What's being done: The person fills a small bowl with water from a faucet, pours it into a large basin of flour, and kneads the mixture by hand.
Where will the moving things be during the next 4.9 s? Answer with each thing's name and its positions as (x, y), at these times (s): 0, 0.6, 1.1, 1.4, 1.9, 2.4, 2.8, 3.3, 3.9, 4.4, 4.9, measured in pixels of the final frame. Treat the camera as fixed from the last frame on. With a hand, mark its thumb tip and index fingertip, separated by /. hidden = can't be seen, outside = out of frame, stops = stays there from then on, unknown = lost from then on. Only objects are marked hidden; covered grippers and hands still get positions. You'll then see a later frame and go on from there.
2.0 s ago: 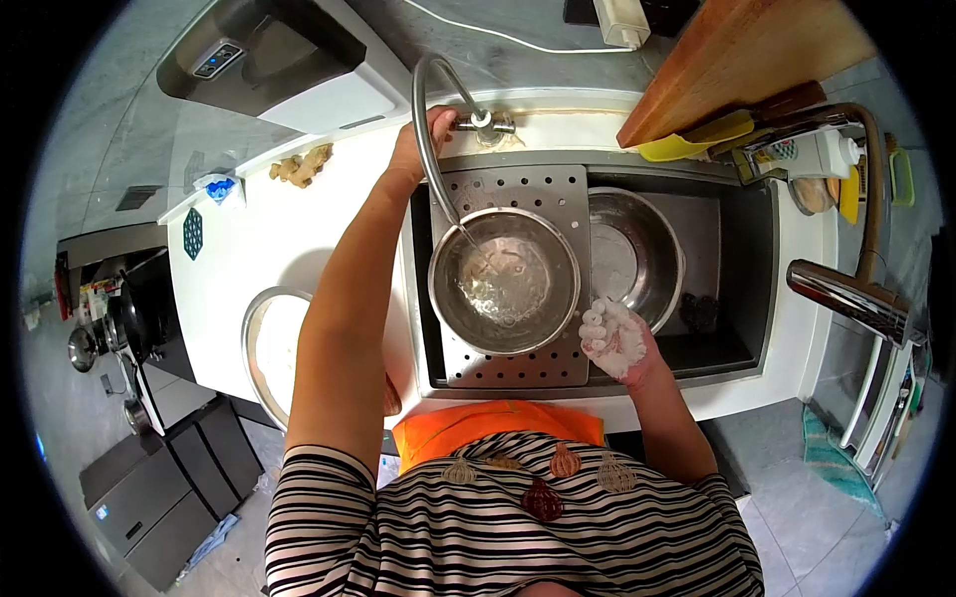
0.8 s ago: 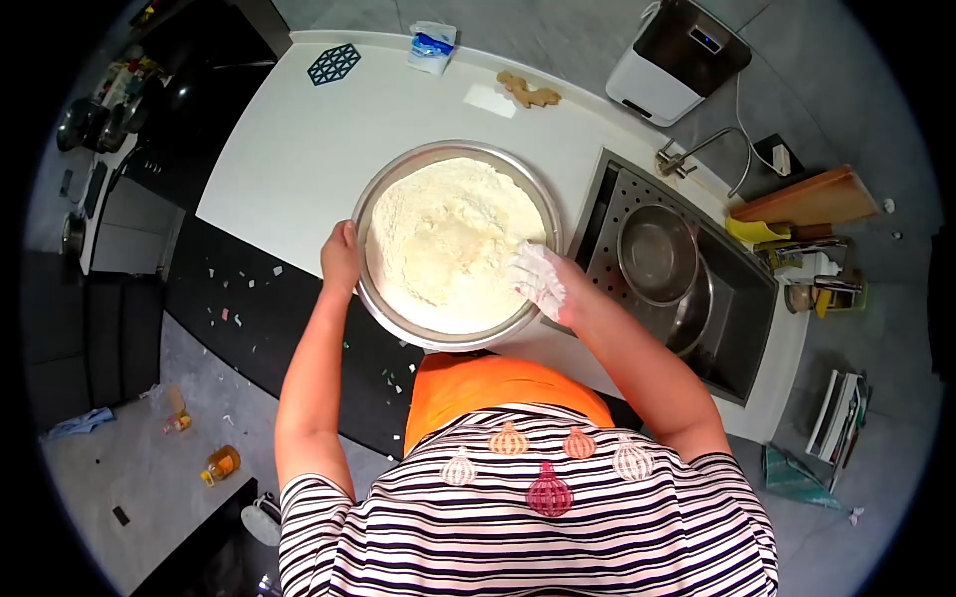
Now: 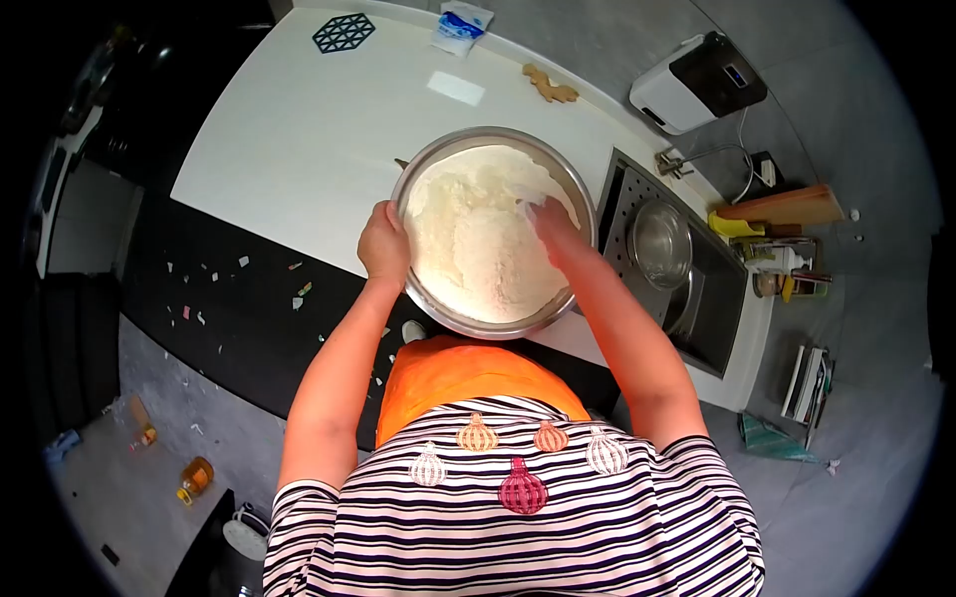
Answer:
right hand: (528, 201)/(527, 205) (474, 260)/(490, 241) (451, 254)/(477, 237) (492, 218)/(511, 202) (477, 270)/(497, 245) (466, 269)/(475, 250) (463, 201)/(473, 176) (439, 256)/(446, 239) (464, 196)/(476, 183) (457, 204)/(470, 195) (503, 203)/(513, 188)

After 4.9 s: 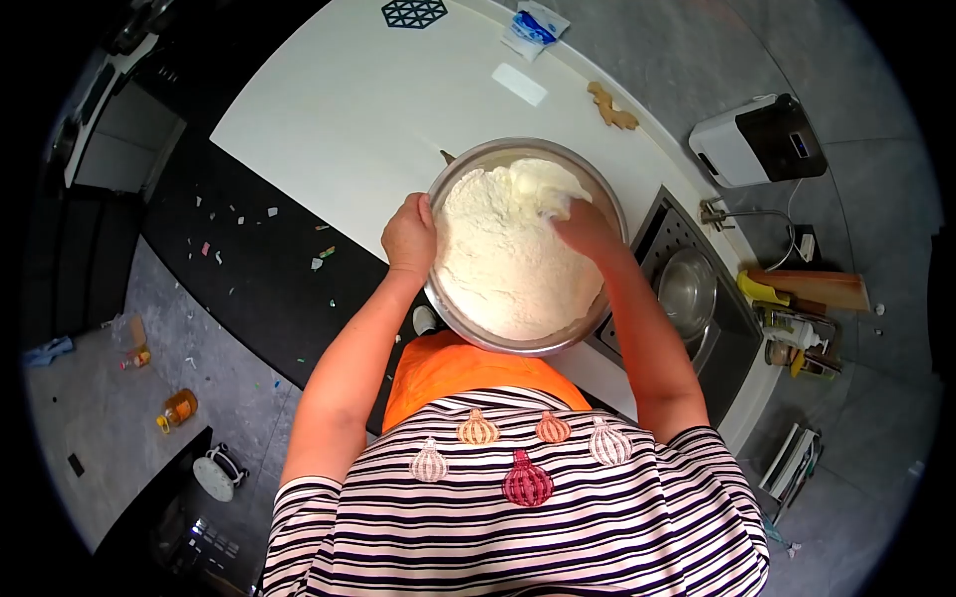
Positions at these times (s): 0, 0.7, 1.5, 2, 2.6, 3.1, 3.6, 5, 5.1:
right hand: (540, 223)/(553, 209) (562, 267)/(570, 262) (495, 267)/(493, 258) (478, 289)/(471, 283) (496, 285)/(497, 275) (477, 274)/(472, 262) (483, 221)/(496, 210) (548, 289)/(548, 290) (542, 300)/(543, 302)

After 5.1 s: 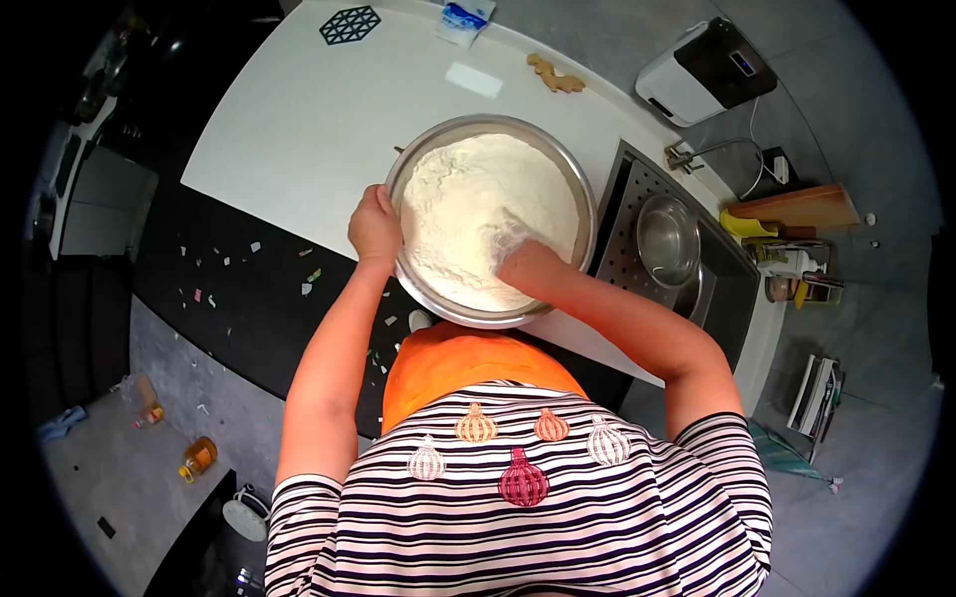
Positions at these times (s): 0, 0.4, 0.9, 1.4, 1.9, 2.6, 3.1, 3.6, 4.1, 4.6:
small steel bowl: (668, 240) (668, 240) (668, 240) (670, 227) (630, 271) (421, 273) (406, 259) (392, 259) stops
left hand: (383, 188)/(384, 192) (533, 301)/(529, 306) (632, 267)/(625, 260) (653, 260)/(647, 256) (602, 302)/(600, 299) (386, 331)/(396, 320) (364, 308)/(377, 301) (352, 307)/(365, 302) stops
right hand: (516, 268)/(518, 270) (505, 216)/(504, 208) (542, 180)/(524, 180) (592, 139)/(573, 137) (663, 109)/(642, 104) (567, 218)/(552, 217) (566, 221)/(551, 219) (505, 233)/(510, 232) (499, 225)/(503, 218) (510, 271)/(516, 261)

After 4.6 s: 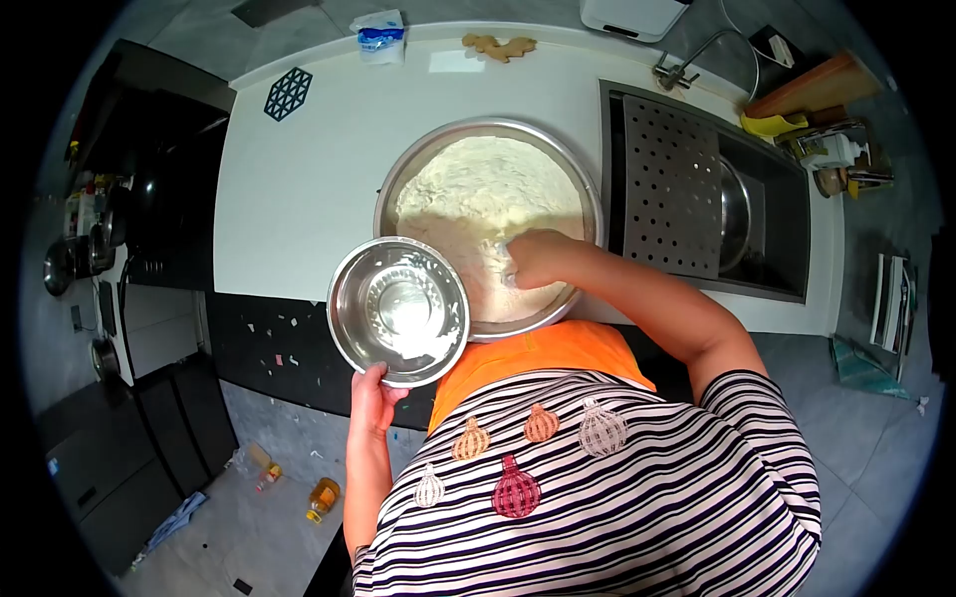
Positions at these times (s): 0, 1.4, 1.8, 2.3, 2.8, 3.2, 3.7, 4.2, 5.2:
small steel bowl: (399, 310) (408, 303) (412, 281) (403, 294) (390, 317) stops
left hand: (382, 364)/(393, 354) (390, 362)/(398, 348) (390, 348)/(400, 334) (387, 358)/(395, 343) (386, 374)/(391, 360) stops
right hand: (515, 281)/(522, 264) (504, 275)/(514, 251) (528, 256)/(528, 238) (525, 245)/(525, 224) (480, 177)/(492, 174) (485, 247)/(501, 232) (452, 216)/(471, 200) (505, 205)/(522, 188) (472, 263)/(495, 236)

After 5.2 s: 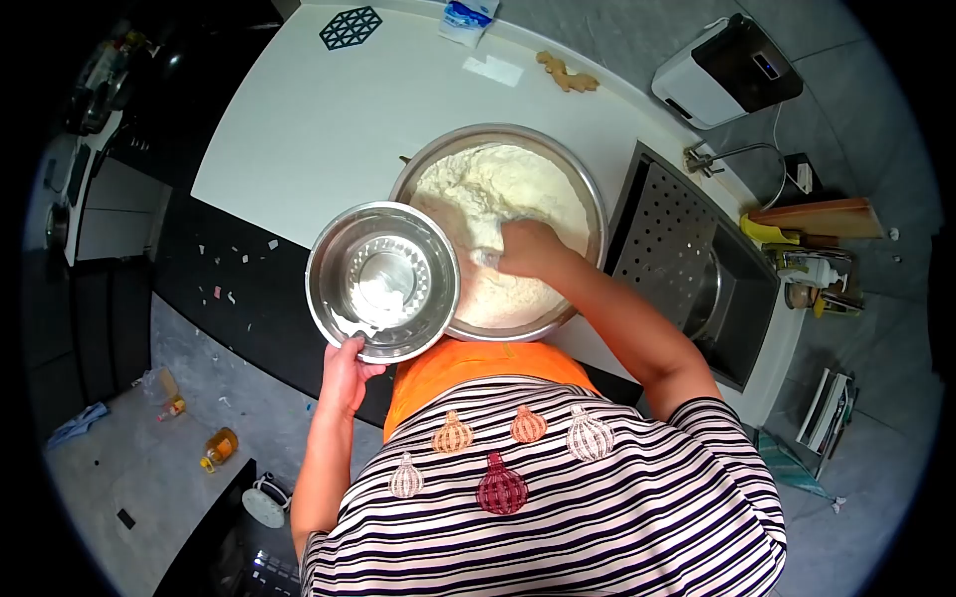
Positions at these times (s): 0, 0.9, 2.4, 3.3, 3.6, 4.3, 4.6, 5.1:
right hand: (481, 260)/(507, 243) (492, 288)/(503, 261) (522, 248)/(520, 233) (511, 235)/(503, 232) (509, 239)/(503, 232) (460, 216)/(460, 201) (458, 248)/(465, 227) (506, 311)/(498, 291)

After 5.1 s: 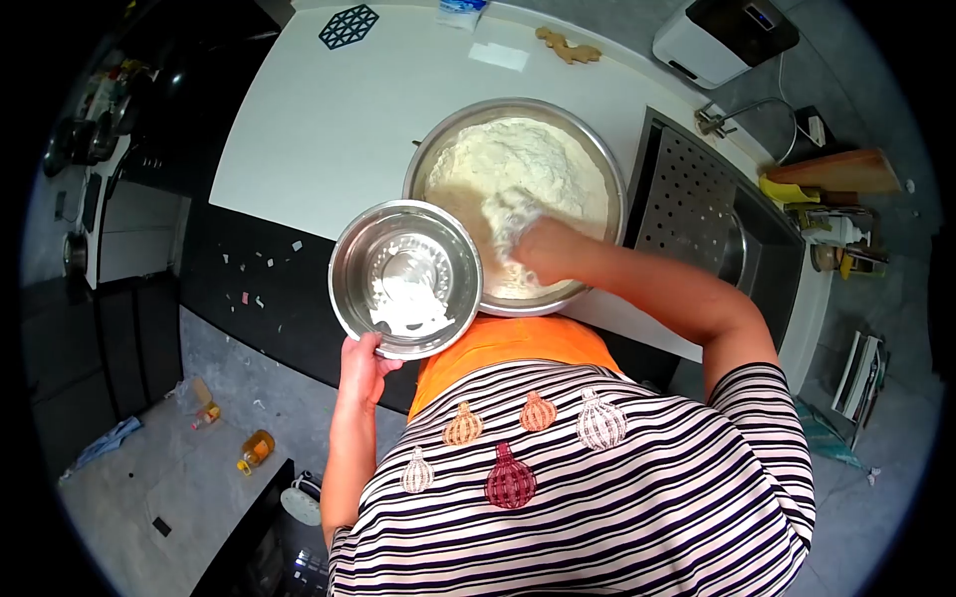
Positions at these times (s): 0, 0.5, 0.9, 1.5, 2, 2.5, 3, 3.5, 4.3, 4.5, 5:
right hand: (530, 282)/(521, 262) (493, 184)/(494, 172) (496, 233)/(504, 214) (478, 228)/(481, 215) (483, 235)/(500, 216) (469, 218)/(476, 200) (500, 218)/(510, 198) (484, 250)/(495, 230) (528, 226)/(543, 201) (497, 194)/(518, 163) (500, 269)/(502, 256)

